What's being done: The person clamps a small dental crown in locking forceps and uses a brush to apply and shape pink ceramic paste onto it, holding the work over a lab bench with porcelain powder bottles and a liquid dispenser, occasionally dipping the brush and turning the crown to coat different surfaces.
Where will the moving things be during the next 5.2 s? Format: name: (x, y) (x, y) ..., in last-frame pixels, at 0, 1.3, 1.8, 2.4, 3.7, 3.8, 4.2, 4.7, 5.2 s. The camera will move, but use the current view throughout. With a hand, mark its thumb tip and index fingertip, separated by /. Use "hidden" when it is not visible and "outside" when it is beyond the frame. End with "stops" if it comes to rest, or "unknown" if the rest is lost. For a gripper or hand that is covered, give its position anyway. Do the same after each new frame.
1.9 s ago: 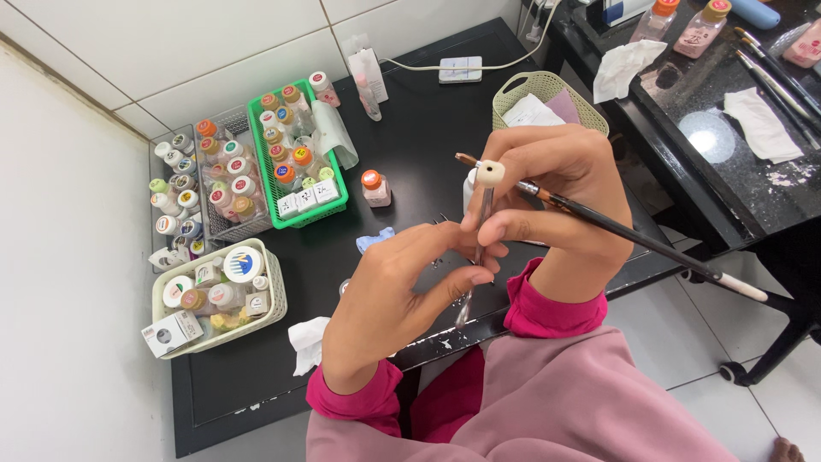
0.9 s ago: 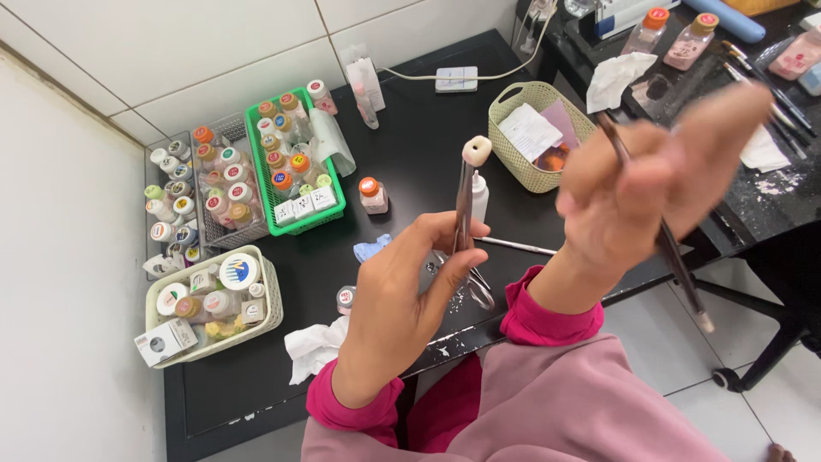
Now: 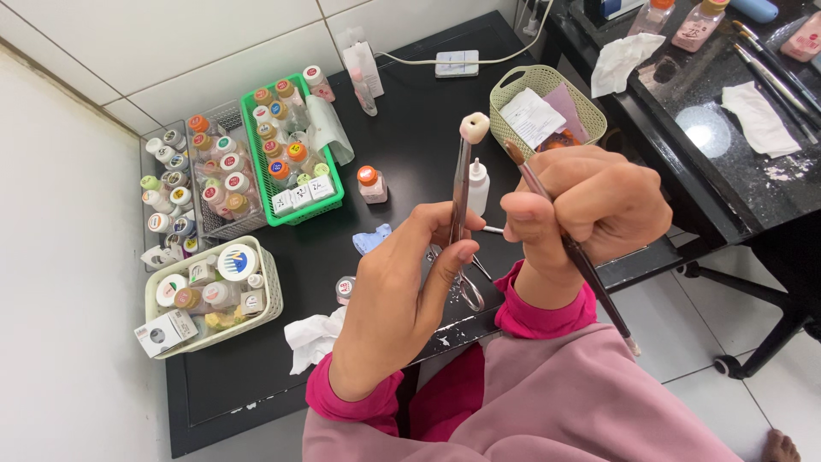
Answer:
metal locking forceps with dental crown: (458, 212) (313, 246) (353, 260) (387, 249) (381, 248) (379, 247) (376, 249) (370, 249) (369, 252)
black-handled ceramic brush: (573, 249) (677, 150) (500, 295) (488, 302) (439, 372) (432, 369) (420, 349) (451, 315) (438, 313)
left hand: (471, 242)/(465, 222) (318, 267)/(323, 250) (346, 286)/(354, 260) (376, 271)/(375, 254) (368, 268)/(367, 254) (367, 269)/(369, 254) (360, 270)/(362, 255) stops
right hand: (519, 193)/(587, 235) (739, 121)/(675, 142) (478, 287)/(485, 278) (475, 291)/(487, 291) (418, 370)/(434, 362) (412, 368)/(428, 360) (397, 346)/(396, 335) (439, 306)/(437, 297) (430, 308)/(423, 300)

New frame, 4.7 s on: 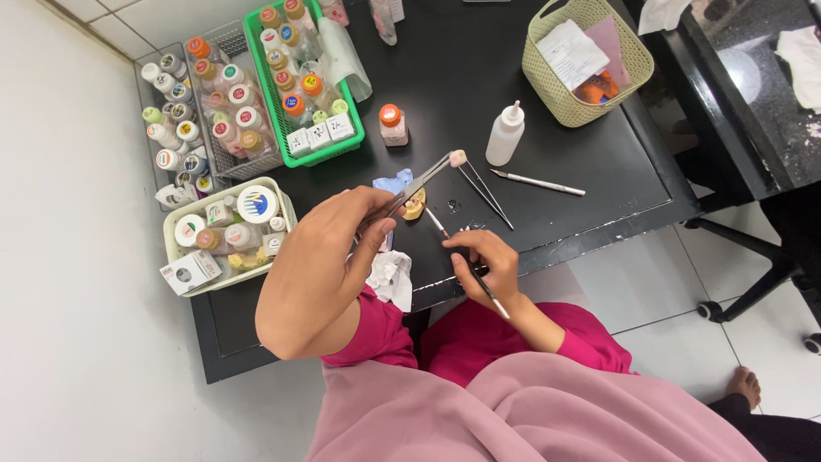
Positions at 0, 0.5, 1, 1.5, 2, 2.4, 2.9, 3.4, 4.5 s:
metal locking forceps with dental crown: (402, 198) (400, 201) (400, 204) (400, 210) (399, 214) (403, 224) (419, 235) (434, 255) (435, 245)
black-handled ceramic brush: (466, 262) (453, 259) (453, 257) (457, 258) (506, 264) (484, 258) (471, 313) (462, 320) (464, 311)
left hand: (390, 221)/(386, 206) (387, 222)/(389, 208) (391, 224)/(387, 212) (388, 230)/(385, 210) (389, 231)/(389, 212) (396, 240)/(396, 218) (405, 257)/(407, 238) (413, 267)/(421, 246) (416, 266)/(419, 241)
right hand: (454, 253)/(454, 244) (445, 254)/(439, 246) (445, 252)/(439, 245) (449, 253)/(442, 246) (481, 246)/(498, 246) (455, 236)/(470, 238) (428, 295)/(446, 296) (422, 302)/(436, 300) (419, 291)/(435, 294)

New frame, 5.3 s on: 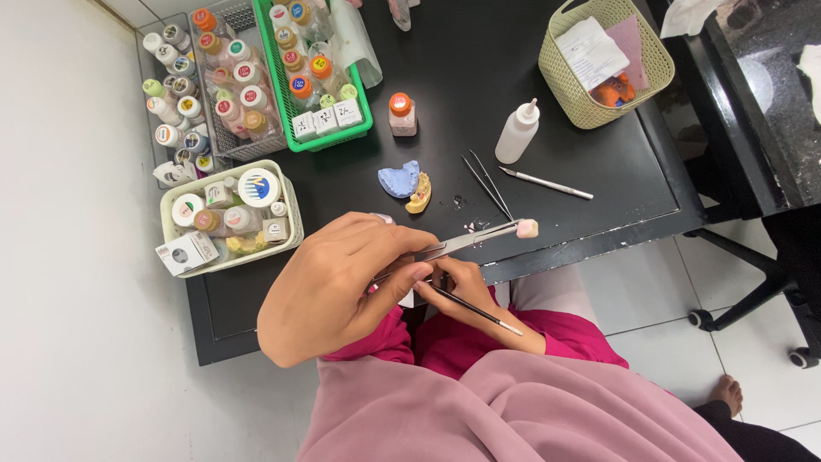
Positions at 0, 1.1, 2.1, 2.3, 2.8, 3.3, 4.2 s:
metal locking forceps with dental crown: (443, 248) (423, 231) (415, 230) (419, 229) (427, 234) stops
black-handled ceramic brush: (467, 304) (451, 261) (447, 258) (452, 262) (550, 306) (542, 315) (512, 230)
left hand: (425, 270)/(428, 247) (410, 254)/(405, 227) (407, 256)/(398, 230) (412, 255)/(404, 230) (424, 259)/(416, 238) (419, 255)/(415, 234) (430, 267)/(409, 236)
right hand: (419, 285)/(426, 279) (437, 249)/(433, 236) (433, 250)/(429, 229) (439, 253)/(435, 235) (546, 303)/(539, 292) (533, 305)/(525, 295) (491, 203)/(479, 200)

